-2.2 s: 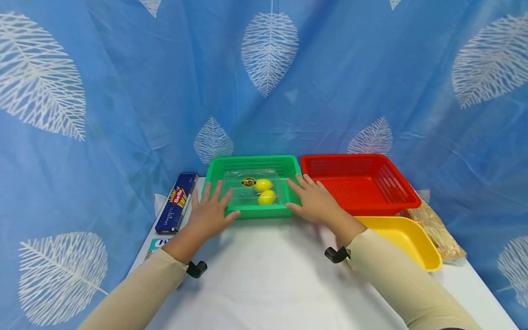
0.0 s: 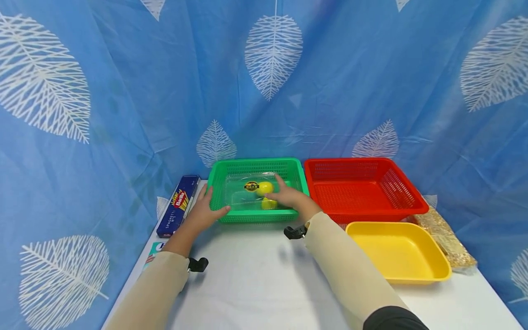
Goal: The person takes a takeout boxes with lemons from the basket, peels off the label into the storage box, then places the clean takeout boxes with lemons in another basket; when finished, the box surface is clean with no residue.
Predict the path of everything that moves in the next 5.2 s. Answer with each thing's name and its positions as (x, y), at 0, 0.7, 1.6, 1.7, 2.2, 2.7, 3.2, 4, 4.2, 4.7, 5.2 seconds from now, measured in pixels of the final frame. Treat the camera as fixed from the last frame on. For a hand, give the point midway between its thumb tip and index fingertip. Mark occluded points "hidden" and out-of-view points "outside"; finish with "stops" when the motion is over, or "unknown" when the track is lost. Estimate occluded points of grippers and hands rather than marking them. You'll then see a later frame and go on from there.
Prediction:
clear plastic takeout box with lemons: (253, 191) (252, 190) (258, 183) (258, 188) (256, 222) (261, 253) (265, 256) (266, 244) stops
black and yellow sticker label: (251, 186) (251, 184) (259, 174) (258, 178) (256, 211) (261, 245) (263, 246) (267, 234) stops
right hand: (271, 184) (275, 180) (289, 175) (289, 180) (288, 210) (294, 235) (296, 242) (302, 235) (301, 235) (299, 237) (304, 234)

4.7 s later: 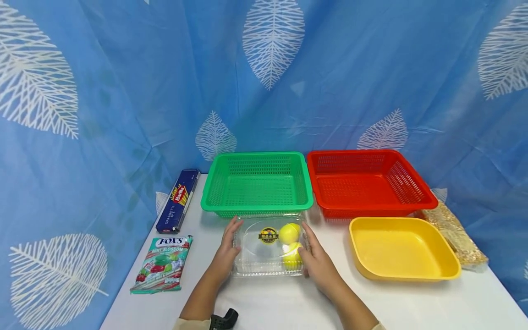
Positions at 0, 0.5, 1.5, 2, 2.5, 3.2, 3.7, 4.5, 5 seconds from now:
black and yellow sticker label: (268, 236) (270, 236) (268, 237) (269, 236) (268, 236) (269, 236) (269, 235) (272, 232) (277, 228)
right hand: (303, 236) (308, 232) (278, 236) (281, 240) (283, 239) (283, 238) (282, 236) (284, 232) (289, 230)

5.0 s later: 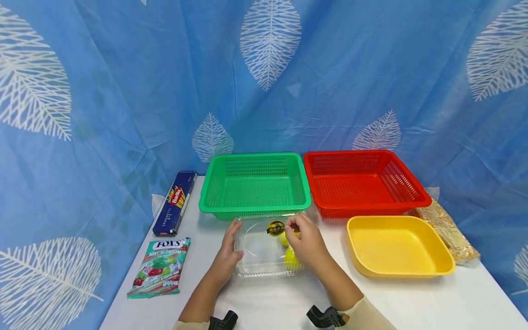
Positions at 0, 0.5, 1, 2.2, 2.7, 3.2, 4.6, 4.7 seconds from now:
clear plastic takeout box with lemons: (269, 247) (274, 247) (276, 247) (276, 248) (276, 248) (276, 248) (290, 207) (296, 195)
black and yellow sticker label: (276, 228) (313, 225) (372, 230) (376, 246) stops
left hand: (243, 238) (243, 239) (243, 239) (243, 239) (244, 240) (242, 241) (249, 198) (255, 185)
right hand: (288, 230) (326, 229) (382, 234) (384, 244) (426, 193) (411, 193) stops

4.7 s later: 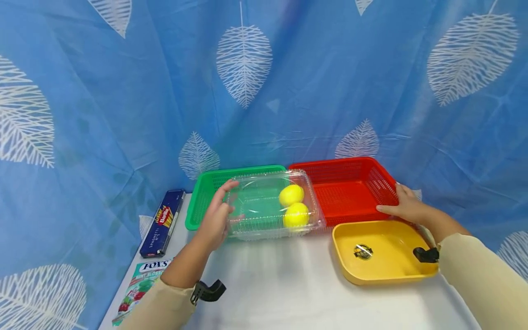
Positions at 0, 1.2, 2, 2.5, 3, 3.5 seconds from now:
clear plastic takeout box with lemons: (273, 204) (296, 172) (323, 186) (338, 190) (349, 193) (346, 194)
left hand: (235, 197) (274, 156) (317, 168) (324, 178) (327, 192) (314, 205)

